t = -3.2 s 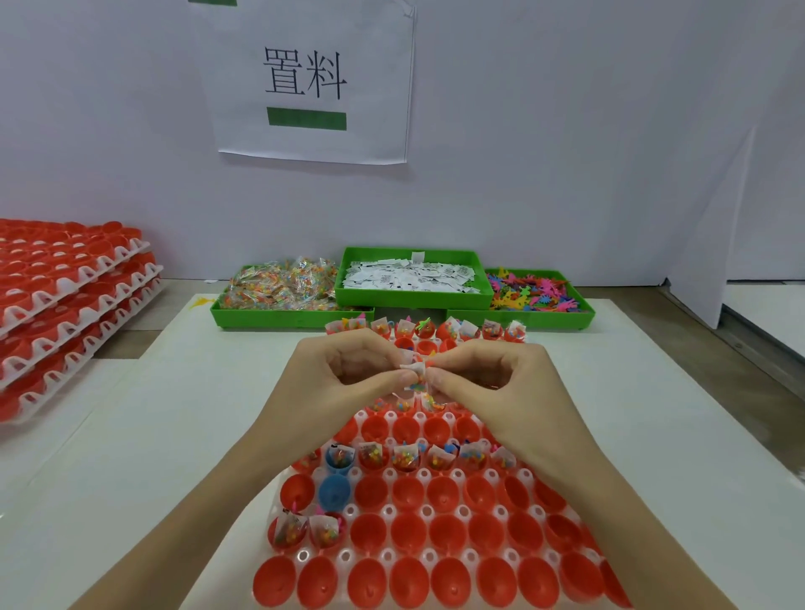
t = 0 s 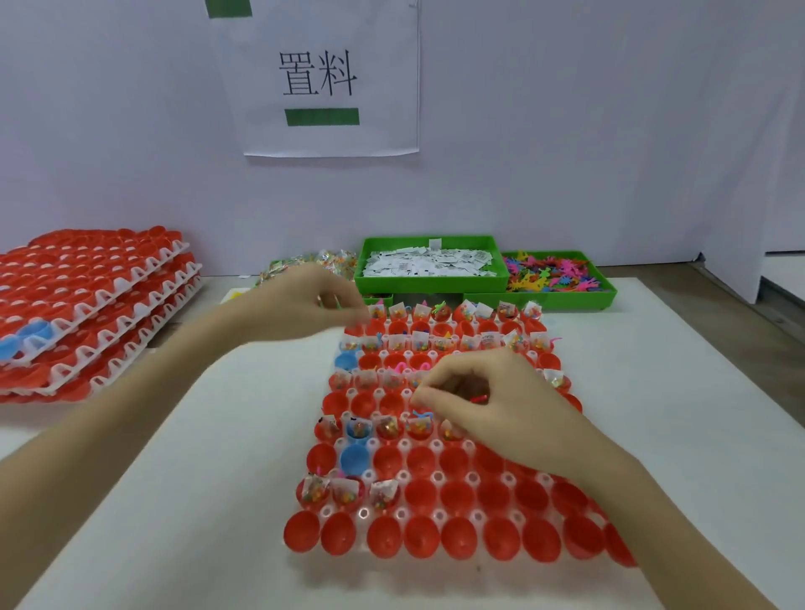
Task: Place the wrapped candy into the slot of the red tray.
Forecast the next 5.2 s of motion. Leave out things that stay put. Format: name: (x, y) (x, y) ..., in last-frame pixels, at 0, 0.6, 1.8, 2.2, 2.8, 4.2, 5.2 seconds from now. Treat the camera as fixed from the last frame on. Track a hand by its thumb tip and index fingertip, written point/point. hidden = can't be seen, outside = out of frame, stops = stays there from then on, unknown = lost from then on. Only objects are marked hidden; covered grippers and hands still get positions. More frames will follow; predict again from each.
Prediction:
wrapped candy: hidden hidden (351, 321) (362, 339) (363, 342) (409, 362) (394, 355)
left hand: (360, 316)/(360, 324) (319, 290)/(322, 296) (353, 319)/(352, 305) (359, 337)/(360, 332) (360, 338)/(361, 333) (401, 365)/(404, 349) (387, 357)/(394, 346)
right hand: (418, 394)/(418, 406) (456, 340)/(447, 359) (473, 317)/(456, 315) (474, 266)/(485, 275) (472, 272)/(476, 268) (422, 367)/(407, 353) (516, 288)/(509, 285)

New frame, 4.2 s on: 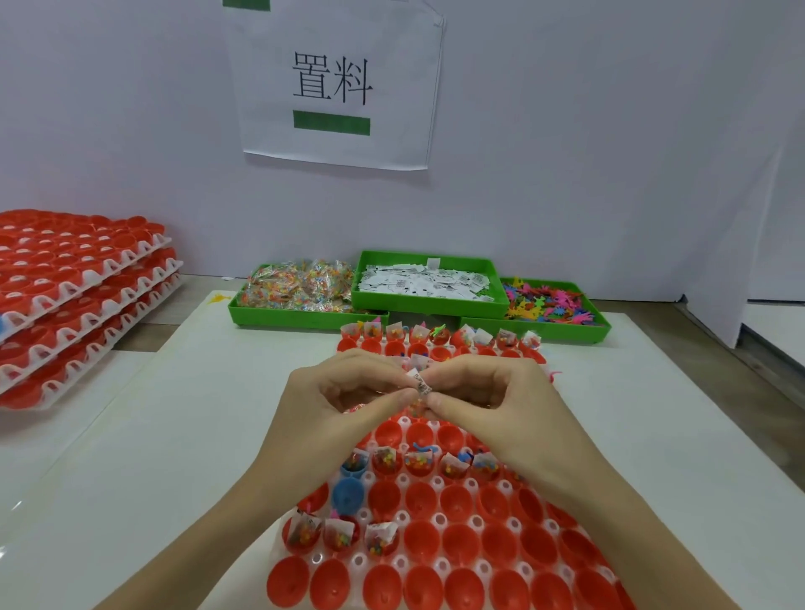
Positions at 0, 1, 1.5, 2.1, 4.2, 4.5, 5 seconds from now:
wrapped candy: (419, 392) (402, 383) (400, 383) (428, 412) (420, 533) stops
yellow plastic toy: hidden hidden hidden (447, 381) hidden hidden (423, 520)
left hand: (410, 395)/(414, 378) (395, 386)/(403, 374) (395, 385)/(400, 371) (419, 415)/(417, 400) (423, 535)/(422, 505) (427, 527)/(427, 517) (315, 294)/(319, 291)
right hand: (432, 399)/(418, 383) (514, 315)/(506, 312) (531, 301)/(531, 293) (449, 394)/(450, 383) (430, 523)/(426, 516) (424, 517)/(426, 508) (511, 356)/(491, 372)

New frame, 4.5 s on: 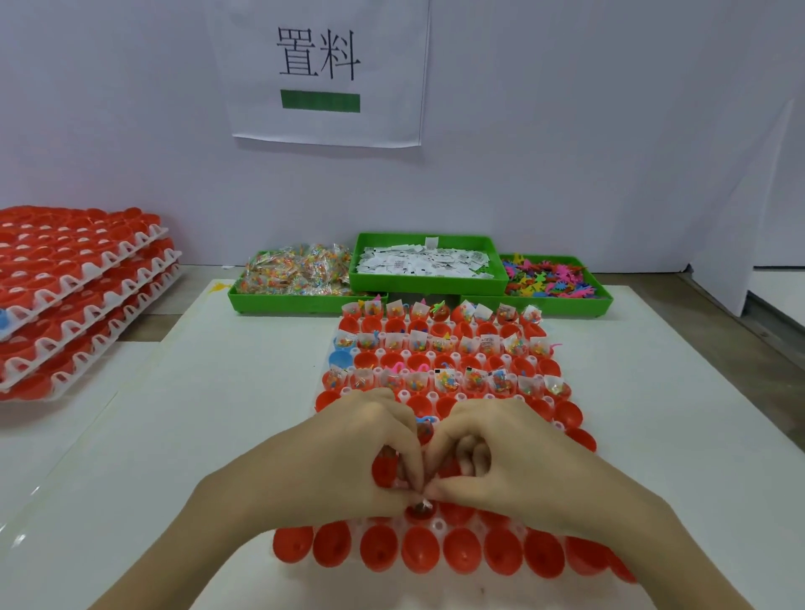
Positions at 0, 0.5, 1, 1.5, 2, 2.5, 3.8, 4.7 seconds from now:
wrapped candy: hidden hidden hidden (318, 280) (347, 309) (361, 317) (367, 322) (376, 331)
white paper slip: hidden hidden hidden hidden hidden hidden (430, 283) (382, 341)
left hand: (427, 497)/(427, 487) (312, 277)/(316, 274) (311, 287)/(310, 278) (319, 290)/(307, 271) (344, 304)/(339, 299) (354, 332)/(360, 300) (365, 330)/(363, 317) (368, 338)/(372, 314)
right hand: (424, 488)/(426, 479) (507, 329)/(486, 346) (520, 320)/(500, 332) (527, 317)/(508, 330) (516, 314)/(499, 297) (460, 272)/(458, 279) (434, 281)/(432, 278) (567, 290)/(548, 281)

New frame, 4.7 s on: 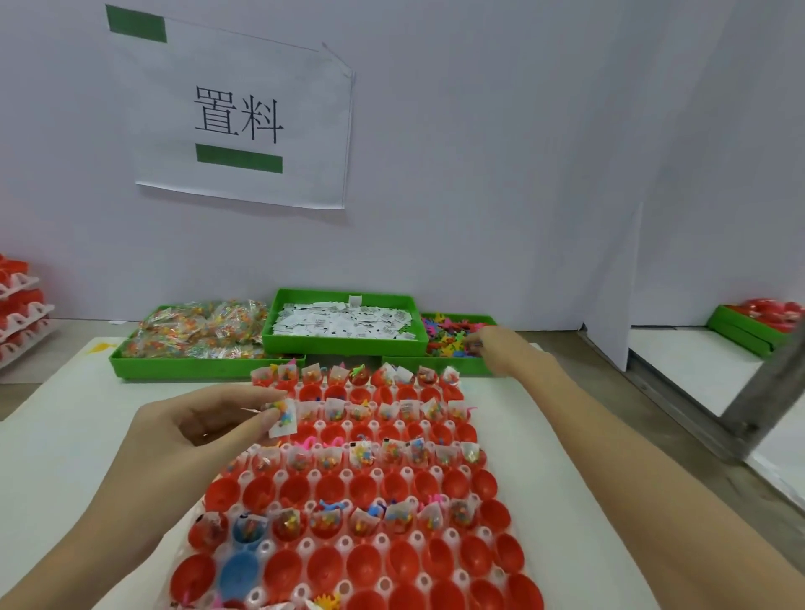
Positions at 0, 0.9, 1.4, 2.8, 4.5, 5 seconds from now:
wrapped candy: (279, 411) (282, 417) (279, 417) (348, 473) outside outside
left hand: (269, 420)/(276, 391) (275, 425)/(284, 402) (274, 421)/(280, 399) (341, 477)/(338, 458) outside (317, 443)/(334, 457)
right hand: (483, 350)/(466, 341) (471, 323)/(472, 324) (468, 325)/(470, 324) (356, 465)/(342, 460) (375, 592)/(369, 594) (403, 442)/(390, 457)

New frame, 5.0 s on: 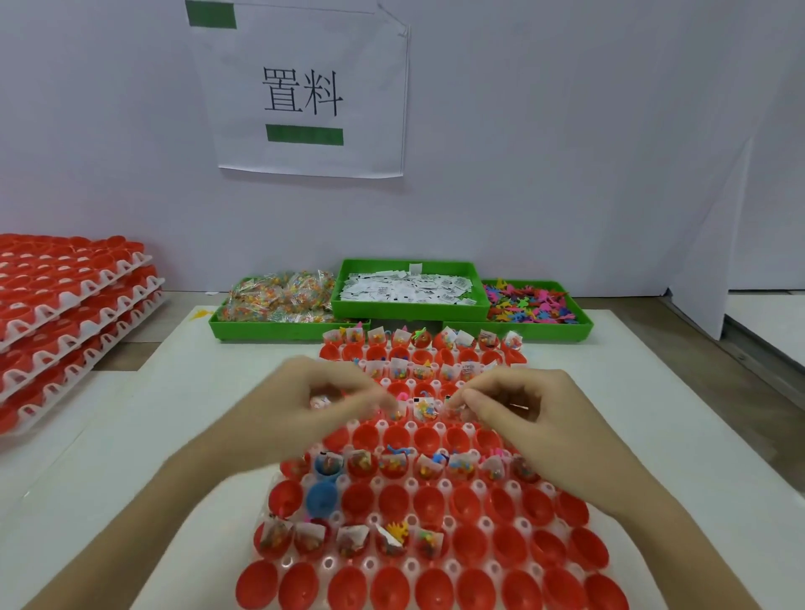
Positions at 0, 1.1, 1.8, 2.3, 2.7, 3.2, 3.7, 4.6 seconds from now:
wrapped candy: hidden hidden (326, 361) (348, 368) (349, 369) (352, 368) (396, 410) (386, 413)
white paper slip: hidden hidden hidden hidden hidden (467, 274) (394, 405) (386, 413)
left hand: (384, 391)/(400, 405) (301, 295)/(300, 299) (325, 351)/(330, 374) (346, 373)/(345, 371) (348, 373)/(348, 372) (349, 372)/(345, 355) (388, 413)/(386, 400) (387, 421)/(386, 405)
right hand: (465, 394)/(452, 407) (483, 373)/(472, 383) (491, 359)/(475, 351) (461, 294)/(464, 299) (447, 302)/(452, 301) (469, 269)/(468, 269) (399, 400)/(383, 395) (524, 294)/(512, 292)

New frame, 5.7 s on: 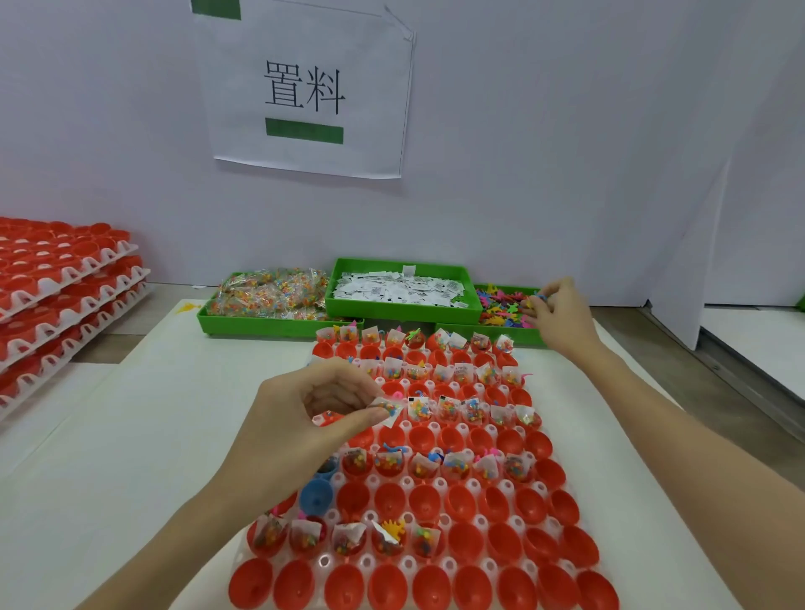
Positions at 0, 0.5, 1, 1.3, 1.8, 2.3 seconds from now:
blue plastic toy: (543, 299) (554, 291) (543, 292) (538, 288) (534, 283) (495, 302)
right hand: (535, 296)/(542, 295) (549, 291)/(552, 292) (533, 285)/(539, 286) (524, 283)/(528, 285) (525, 282)/(530, 283) (490, 310)/(491, 304)

